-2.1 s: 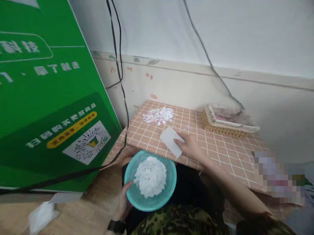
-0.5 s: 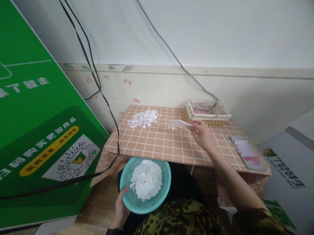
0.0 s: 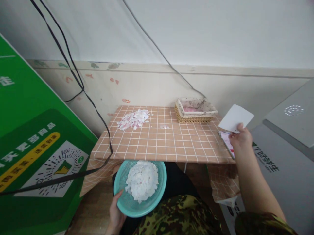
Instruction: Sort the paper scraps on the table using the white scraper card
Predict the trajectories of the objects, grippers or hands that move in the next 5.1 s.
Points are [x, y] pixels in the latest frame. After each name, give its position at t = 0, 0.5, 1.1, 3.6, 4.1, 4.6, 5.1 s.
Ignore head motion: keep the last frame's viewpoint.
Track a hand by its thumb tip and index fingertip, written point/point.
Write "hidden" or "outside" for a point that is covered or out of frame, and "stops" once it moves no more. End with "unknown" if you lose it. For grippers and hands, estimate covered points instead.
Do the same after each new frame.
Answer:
white scraper card: [236, 119] [234, 109] [154, 109] [156, 115] [155, 117] [153, 120] [149, 121]
left hand: [123, 191]/[126, 188] [125, 192]/[128, 188] [124, 197]/[127, 197] unknown
right hand: [239, 123]/[239, 124] [233, 116]/[236, 109] [160, 109]/[160, 111] [158, 113]/[162, 116] [157, 115]/[159, 118] [155, 117]/[158, 120] [153, 119]/[154, 122]

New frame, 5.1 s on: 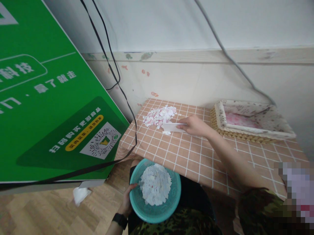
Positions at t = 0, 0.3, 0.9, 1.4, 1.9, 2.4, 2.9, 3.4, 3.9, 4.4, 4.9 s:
white scraper card: [174, 127] [174, 128] [180, 127] [180, 127] [182, 123] [181, 127] [180, 125] [179, 128] [178, 130] [172, 141] [165, 148]
small bunch of white paper scraps: [167, 133] [167, 135] [166, 137] [166, 137] [166, 137] [166, 137] [166, 137] [167, 137] [166, 139] [164, 141] [161, 150]
right hand: [179, 126]/[180, 128] [179, 127]/[180, 129] [184, 125]/[185, 127] [184, 126]/[185, 128] [186, 122]/[186, 124] [186, 124]/[185, 126] [184, 124]/[184, 126] [183, 127]/[185, 129] [184, 135]/[186, 138] [182, 147]/[180, 146] [174, 156]/[170, 151]

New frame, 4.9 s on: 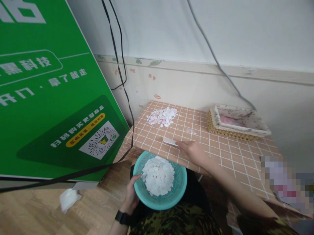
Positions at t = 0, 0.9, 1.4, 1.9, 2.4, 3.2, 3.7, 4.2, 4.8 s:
white scraper card: [171, 142] [181, 129] [177, 130] [176, 133] [166, 126] [162, 124] [159, 120] [157, 122] [157, 123]
right hand: [179, 148]/[175, 145] [187, 132]/[186, 133] [185, 131]/[182, 131] [182, 133]/[178, 132] [171, 125]/[172, 128] [165, 123]/[167, 125] [163, 119]/[166, 122] stops

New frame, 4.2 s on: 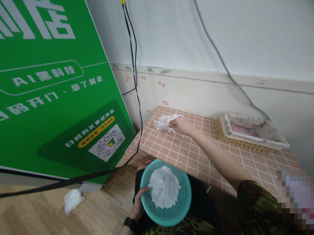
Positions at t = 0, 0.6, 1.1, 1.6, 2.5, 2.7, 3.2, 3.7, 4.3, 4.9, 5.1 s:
white scraper card: [166, 127] [166, 128] [165, 126] [168, 128] [170, 133] [172, 131] [174, 132] [176, 134] [182, 139] [186, 145] [202, 142]
right hand: [171, 126]/[172, 127] [173, 125]/[174, 126] [171, 125]/[172, 126] [176, 126]/[177, 127] [179, 132]/[179, 134] [180, 131]/[180, 132] [181, 130]/[181, 131] [183, 130]/[184, 132] [188, 137]/[188, 139] [191, 142]/[189, 144] [206, 140]/[205, 141]

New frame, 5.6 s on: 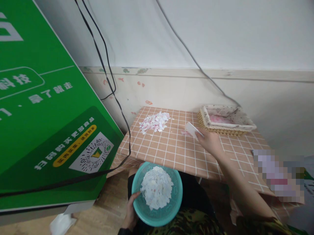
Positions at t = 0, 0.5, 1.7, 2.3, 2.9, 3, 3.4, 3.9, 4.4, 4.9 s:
white scraper card: [194, 131] [170, 125] [171, 126] [177, 129] [175, 126] [174, 127] [173, 129] [175, 126] [175, 127] [171, 128]
right hand: [198, 132]/[198, 135] [175, 123]/[177, 126] [175, 124]/[176, 126] [178, 126]/[181, 127] [178, 124]/[179, 126] [177, 124]/[178, 126] [176, 126]/[178, 127] [177, 124]/[179, 126] [178, 125]/[179, 127] [174, 125]/[175, 127]

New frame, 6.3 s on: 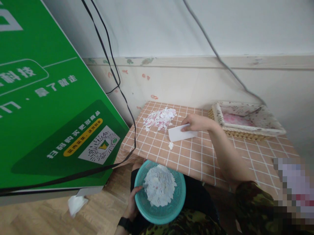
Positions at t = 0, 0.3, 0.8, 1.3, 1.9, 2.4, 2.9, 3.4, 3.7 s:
white scraper card: [182, 133] [187, 128] [185, 128] [184, 128] [181, 127] [183, 129] [181, 131] [182, 133] [180, 145]
right hand: [184, 129]/[185, 131] [189, 125]/[192, 127] [188, 125]/[190, 127] [187, 126]/[189, 127] [184, 125]/[184, 126] [185, 126]/[185, 127] [185, 128]/[185, 129] [187, 133]/[187, 134] [188, 146]/[182, 146]

